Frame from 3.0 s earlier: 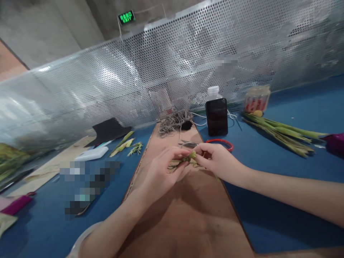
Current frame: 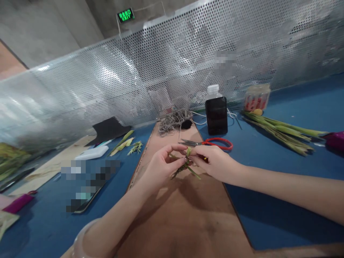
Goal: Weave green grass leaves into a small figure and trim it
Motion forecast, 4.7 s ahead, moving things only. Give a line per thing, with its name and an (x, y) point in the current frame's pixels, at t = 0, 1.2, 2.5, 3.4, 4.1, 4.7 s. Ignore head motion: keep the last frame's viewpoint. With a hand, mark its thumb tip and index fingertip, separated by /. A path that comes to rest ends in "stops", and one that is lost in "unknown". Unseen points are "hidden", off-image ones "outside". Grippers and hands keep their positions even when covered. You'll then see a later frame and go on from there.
woven green grass figure: (187, 160) (189, 161) (190, 183) stops
left hand: (187, 158)/(186, 149) (188, 160)/(184, 143) (189, 169)/(188, 158) (189, 168)/(189, 155) (189, 169)/(188, 150) (189, 169)/(188, 150)
right hand: (194, 156)/(190, 163) (194, 160)/(201, 166) (200, 167)/(199, 171) (196, 168)/(190, 168) (198, 168)/(197, 172) (196, 169)/(197, 169)

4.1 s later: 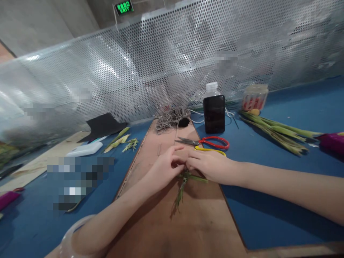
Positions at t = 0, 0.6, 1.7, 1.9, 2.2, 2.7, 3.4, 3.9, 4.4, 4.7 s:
woven green grass figure: (184, 182) (183, 181) (186, 185) (186, 185) (187, 184) (191, 184) stops
right hand: (195, 167)/(193, 171) (192, 167)/(193, 168) (193, 166)/(193, 168) (192, 167)/(182, 166) (191, 167)/(182, 163) (194, 166)/(194, 169) (192, 168)/(195, 170) (191, 168)/(193, 171) (194, 165)/(195, 170) (193, 171)/(190, 176)

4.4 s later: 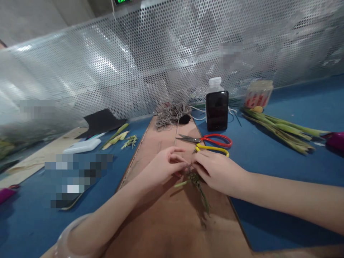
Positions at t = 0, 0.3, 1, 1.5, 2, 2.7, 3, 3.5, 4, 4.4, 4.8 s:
right hand: (197, 164)/(197, 169) (196, 169)/(193, 175) (194, 167)/(193, 171) (205, 153)/(203, 155) (194, 168)/(194, 166) (189, 167)/(189, 165) (191, 166)/(191, 166) (197, 171)/(192, 176) (194, 174)/(188, 172) stops

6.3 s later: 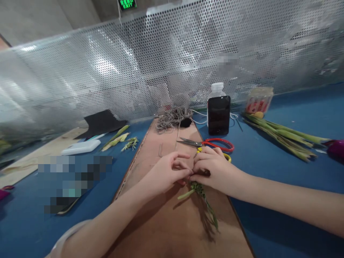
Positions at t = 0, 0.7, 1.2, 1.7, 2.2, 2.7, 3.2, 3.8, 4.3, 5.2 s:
woven green grass figure: (199, 191) (201, 182) (199, 180) (200, 180) (197, 182) (197, 184) (195, 184) (193, 184) (190, 184) (193, 182)
left hand: (193, 172)/(191, 158) (193, 161)/(188, 157) (192, 160)/(187, 156) (191, 157)/(187, 150) (195, 164)/(193, 166) stops
right hand: (190, 177)/(199, 177) (193, 166)/(195, 171) (194, 164)/(195, 164) (196, 165)/(196, 166) (196, 167)/(196, 168) (197, 168)/(196, 170) (197, 169)/(196, 171) (196, 171)/(193, 176) (197, 170)/(196, 173) (195, 169)/(196, 169)

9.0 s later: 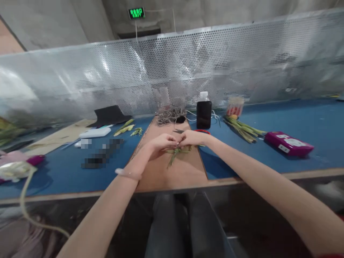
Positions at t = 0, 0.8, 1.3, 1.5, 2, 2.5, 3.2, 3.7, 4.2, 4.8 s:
left hand: (181, 145)/(180, 145) (181, 146)/(179, 147) (181, 146)/(179, 147) (181, 146)/(179, 147) (181, 146)/(180, 148) (180, 146)/(179, 147) (179, 145)/(178, 145) (180, 141)/(178, 142) stops

